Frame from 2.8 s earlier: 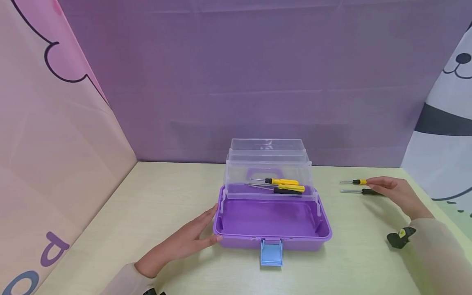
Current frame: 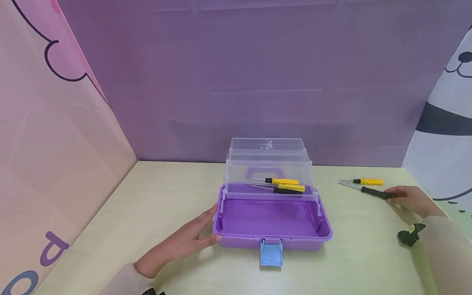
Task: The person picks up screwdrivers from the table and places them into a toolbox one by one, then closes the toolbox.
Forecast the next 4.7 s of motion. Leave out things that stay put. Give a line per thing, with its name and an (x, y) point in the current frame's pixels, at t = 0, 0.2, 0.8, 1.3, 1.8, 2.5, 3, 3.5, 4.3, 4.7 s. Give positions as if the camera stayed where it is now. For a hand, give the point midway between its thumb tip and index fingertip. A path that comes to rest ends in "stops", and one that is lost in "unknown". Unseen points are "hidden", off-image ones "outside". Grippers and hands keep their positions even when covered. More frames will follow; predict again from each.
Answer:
black-handled screwdriver: (368, 190) (368, 190) (372, 193) (374, 193) (375, 194) (374, 193) (368, 188) (366, 180) (354, 175) (344, 178)
right hand: (375, 196) (374, 196) (379, 195) (382, 197) (382, 197) (381, 196) (377, 191) (376, 184) (367, 177) (356, 178)

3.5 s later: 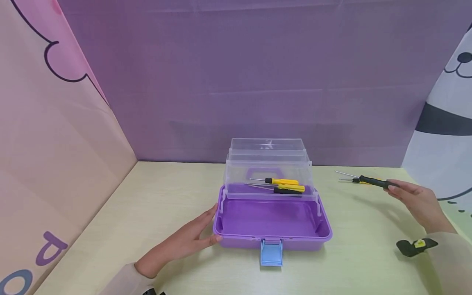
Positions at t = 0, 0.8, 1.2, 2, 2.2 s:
black-handled screwdriver: (365, 179) (353, 175) (343, 177) (319, 180) (313, 180)
right hand: (375, 184) (366, 177) (355, 178) (331, 179) (325, 180)

